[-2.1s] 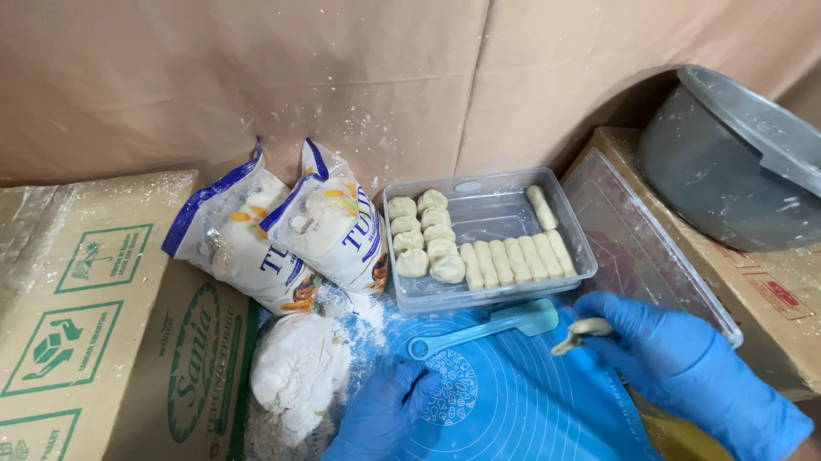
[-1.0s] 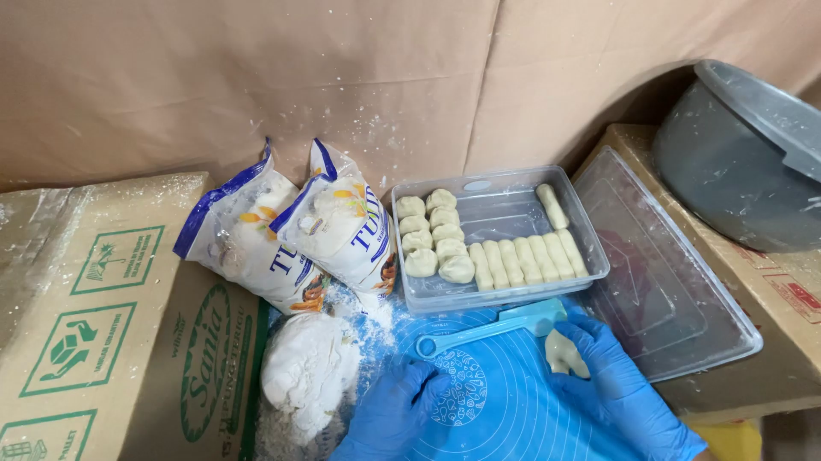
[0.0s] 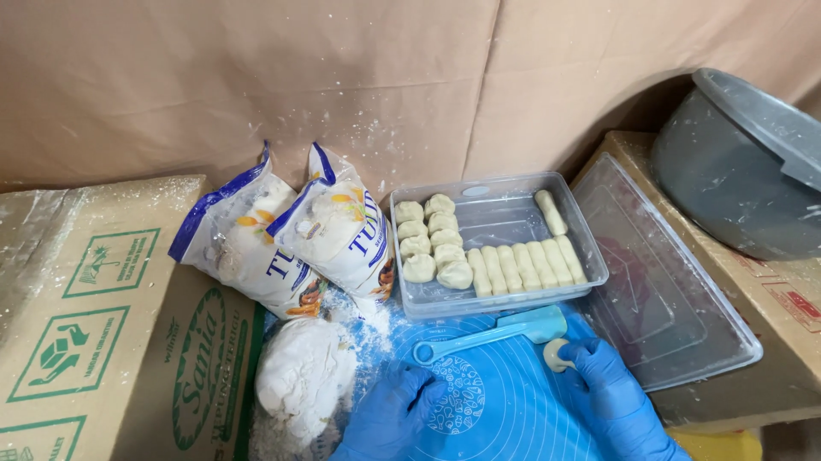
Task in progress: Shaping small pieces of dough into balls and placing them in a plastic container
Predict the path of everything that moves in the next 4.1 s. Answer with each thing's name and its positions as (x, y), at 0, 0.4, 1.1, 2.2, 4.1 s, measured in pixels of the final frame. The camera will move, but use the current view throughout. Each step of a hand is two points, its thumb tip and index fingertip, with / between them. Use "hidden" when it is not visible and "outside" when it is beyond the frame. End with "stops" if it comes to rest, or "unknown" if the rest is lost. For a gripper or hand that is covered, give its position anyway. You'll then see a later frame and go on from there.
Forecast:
elongated dough piece: (557, 355) (564, 359) (559, 335) (576, 356) hidden
right hand: (565, 342)/(550, 329) (542, 320)/(535, 294) (552, 308)/(534, 288) (571, 360)/(571, 342) (560, 225)/(554, 321)

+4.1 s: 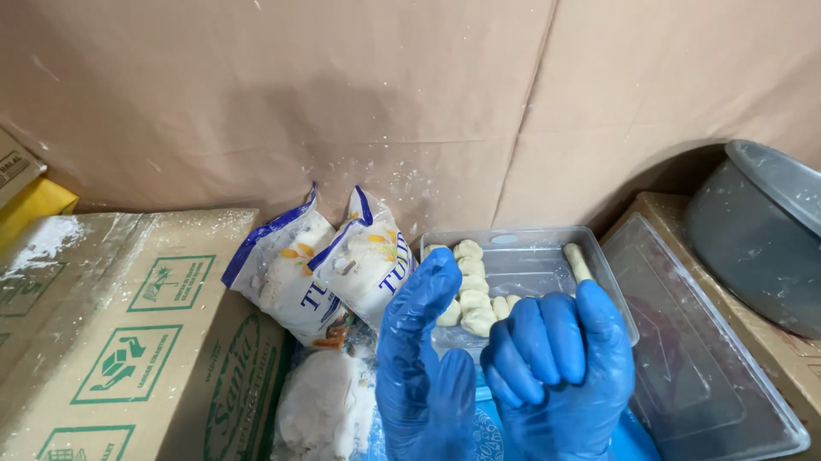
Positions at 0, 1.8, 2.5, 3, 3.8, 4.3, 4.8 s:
right hand: (585, 282)/(579, 376) (443, 291)/(399, 254) (503, 382)/(487, 391) (491, 387)/(479, 394) (489, 373)/(474, 383) (481, 388)/(467, 397) (481, 385)/(471, 398)

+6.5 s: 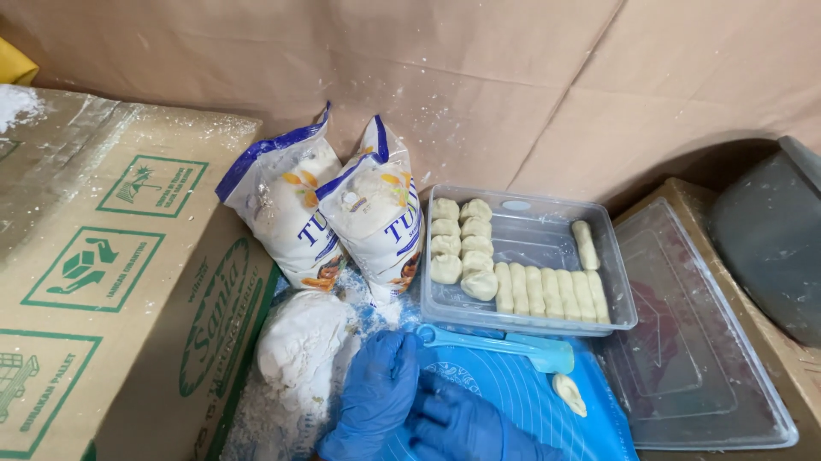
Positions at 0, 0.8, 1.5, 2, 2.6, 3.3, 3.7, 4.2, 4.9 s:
round dough piece: hidden hidden (457, 393) (443, 346) (452, 360) (448, 358) (451, 365) stops
left hand: (409, 340)/(407, 354) (463, 421)/(478, 396) (447, 391)/(464, 365) (445, 361)/(443, 327) (447, 377)/(446, 337) (449, 371)/(446, 339) (450, 378)/(446, 346) (446, 378)/(445, 348) (456, 379)/(457, 350)
right hand: (405, 441)/(405, 426) (505, 339)/(477, 338) (499, 341)/(474, 341) (450, 387)/(451, 333) (453, 382)/(456, 340) (453, 373)/(451, 339) (454, 374)/(450, 345) (443, 380)/(445, 347) (455, 381)/(452, 353)

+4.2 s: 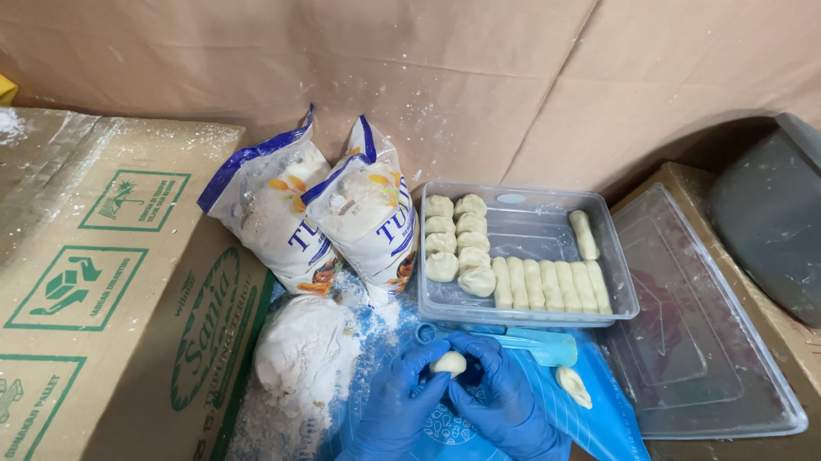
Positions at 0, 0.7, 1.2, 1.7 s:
right hand: (442, 379)/(443, 345) (455, 379)/(451, 350) (456, 376)/(456, 359) (459, 369)/(460, 356)

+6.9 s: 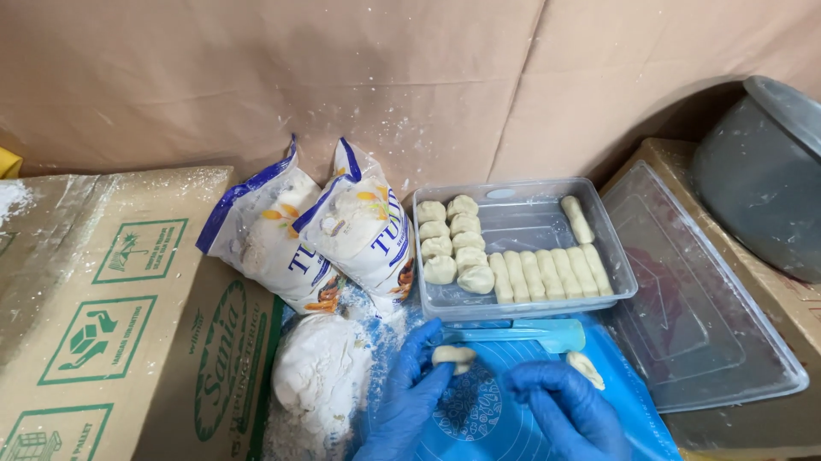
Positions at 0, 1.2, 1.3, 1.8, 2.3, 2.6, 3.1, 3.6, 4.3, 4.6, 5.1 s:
left hand: (450, 360)/(439, 326) (450, 367)/(440, 339) (449, 366)/(443, 343) (447, 370)/(443, 346) (452, 371)/(450, 348) (450, 368)/(438, 342) (448, 370)/(440, 347) (454, 367)/(439, 330) stops
right hand: (518, 373)/(502, 343) (457, 367)/(452, 352) (453, 366)/(447, 353) (448, 372)/(447, 347) (455, 372)/(449, 345) (458, 360)/(452, 353) (451, 368)/(448, 349) (452, 361)/(444, 350) (459, 360)/(457, 346) (456, 365)/(451, 352) (455, 363)/(452, 351)

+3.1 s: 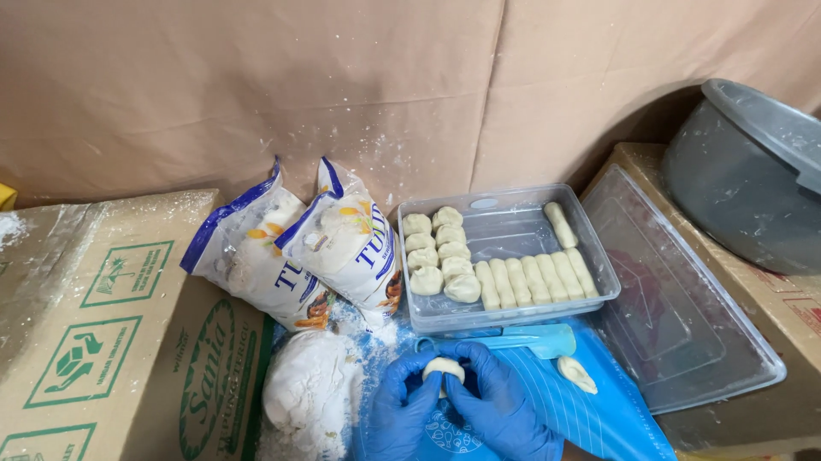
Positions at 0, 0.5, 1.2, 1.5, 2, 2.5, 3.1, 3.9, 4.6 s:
round dough piece: (444, 370) (443, 367) (444, 362) (443, 367) (443, 366) (429, 361) (436, 370) (441, 360) (448, 366)
left hand: (439, 378)/(430, 356) (444, 375)/(429, 339) (438, 370)/(428, 341) (441, 375)/(425, 341) (440, 372)/(431, 343) (426, 362)/(424, 343) (432, 364)/(437, 345) (439, 374)/(432, 348) (438, 376)/(433, 356)

